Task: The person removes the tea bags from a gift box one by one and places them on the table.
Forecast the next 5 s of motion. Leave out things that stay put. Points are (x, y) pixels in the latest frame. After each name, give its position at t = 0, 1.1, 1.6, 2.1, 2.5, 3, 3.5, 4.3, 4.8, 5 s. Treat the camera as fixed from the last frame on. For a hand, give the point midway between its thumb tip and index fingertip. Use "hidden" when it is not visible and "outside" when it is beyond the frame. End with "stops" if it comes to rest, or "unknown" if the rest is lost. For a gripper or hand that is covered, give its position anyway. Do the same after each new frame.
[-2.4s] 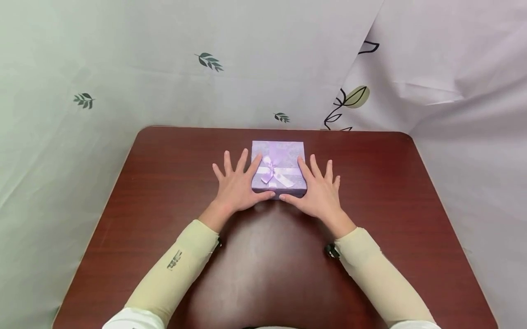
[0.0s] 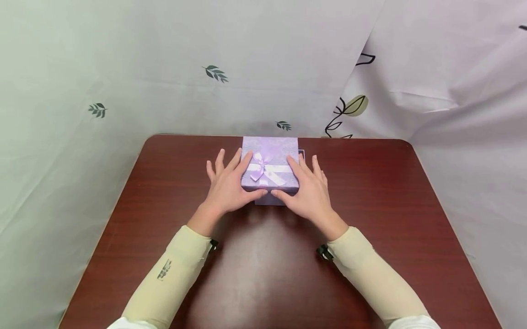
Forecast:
purple gift box lid with bow: (270, 163) (237, 165) (222, 166) (209, 168) (202, 171) (199, 175) (203, 182) stops

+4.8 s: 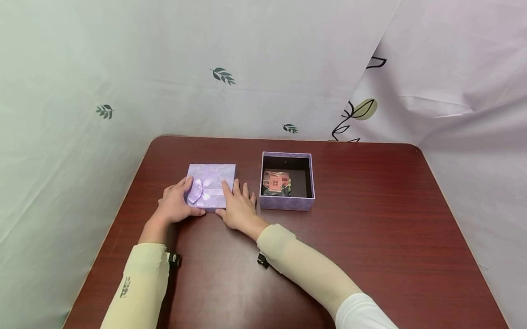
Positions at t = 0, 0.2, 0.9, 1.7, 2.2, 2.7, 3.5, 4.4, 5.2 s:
left hand: (191, 194) (191, 196) (199, 186) (228, 178) (247, 176) (260, 177) (265, 181) (266, 181) unknown
right hand: (213, 196) (214, 196) (215, 193) (244, 174) (267, 170) (275, 171) (275, 176) (272, 179) (271, 178)

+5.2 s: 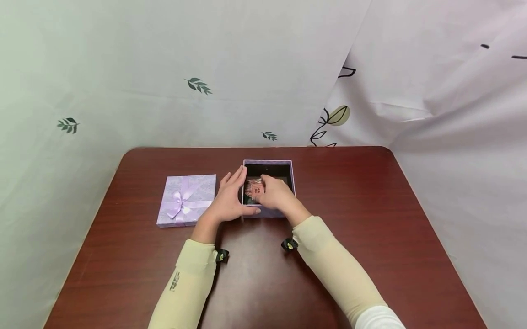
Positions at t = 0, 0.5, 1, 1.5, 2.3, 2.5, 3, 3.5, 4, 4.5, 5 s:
pink and green tea bag: (256, 190) (257, 188) (258, 186) (260, 184) (271, 176) (277, 175) (288, 172) (301, 171) (308, 171) (316, 174) (317, 178)
right hand: (253, 185) (256, 184) (259, 182) (262, 179) (276, 171) (282, 170) (296, 169) (309, 168) (318, 169) (325, 171) (326, 174)

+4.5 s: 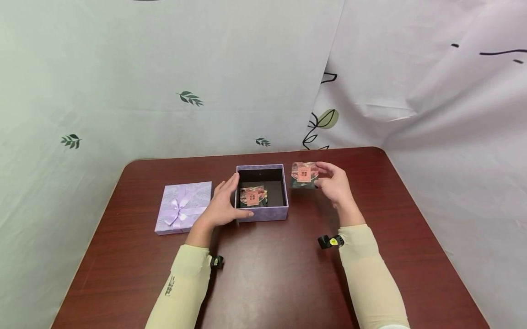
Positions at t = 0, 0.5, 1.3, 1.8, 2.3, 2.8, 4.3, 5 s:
right hand: (314, 172) (316, 176) (315, 180) (315, 181) (315, 180) (314, 175) (283, 163) (262, 176)

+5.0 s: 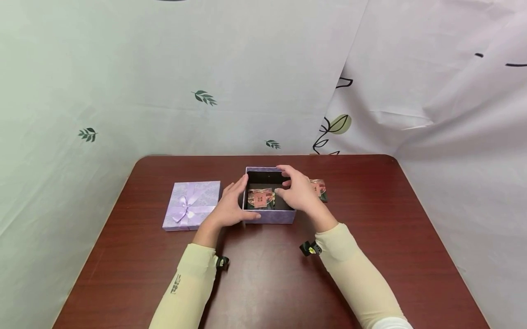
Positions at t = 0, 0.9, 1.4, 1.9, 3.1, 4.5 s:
pink and green tea bag: (260, 198) (260, 198) (260, 198) (259, 198) (258, 196) (264, 187)
right hand: (272, 178) (260, 191) (258, 194) (257, 197) (260, 194) (267, 184)

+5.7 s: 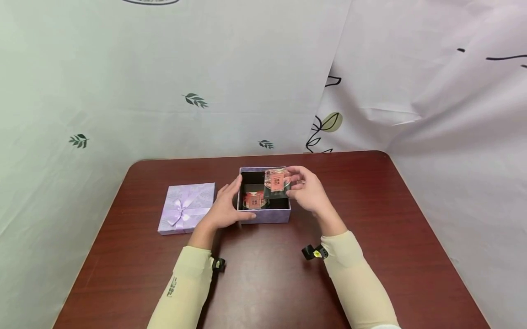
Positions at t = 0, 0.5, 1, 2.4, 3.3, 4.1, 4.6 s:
pink and green tea bag: (278, 183) (286, 184) (295, 183) (312, 186) (326, 187) (335, 187) (336, 187)
right hand: (284, 182) (294, 182) (303, 182) (323, 185) (336, 186) (345, 185) (348, 185)

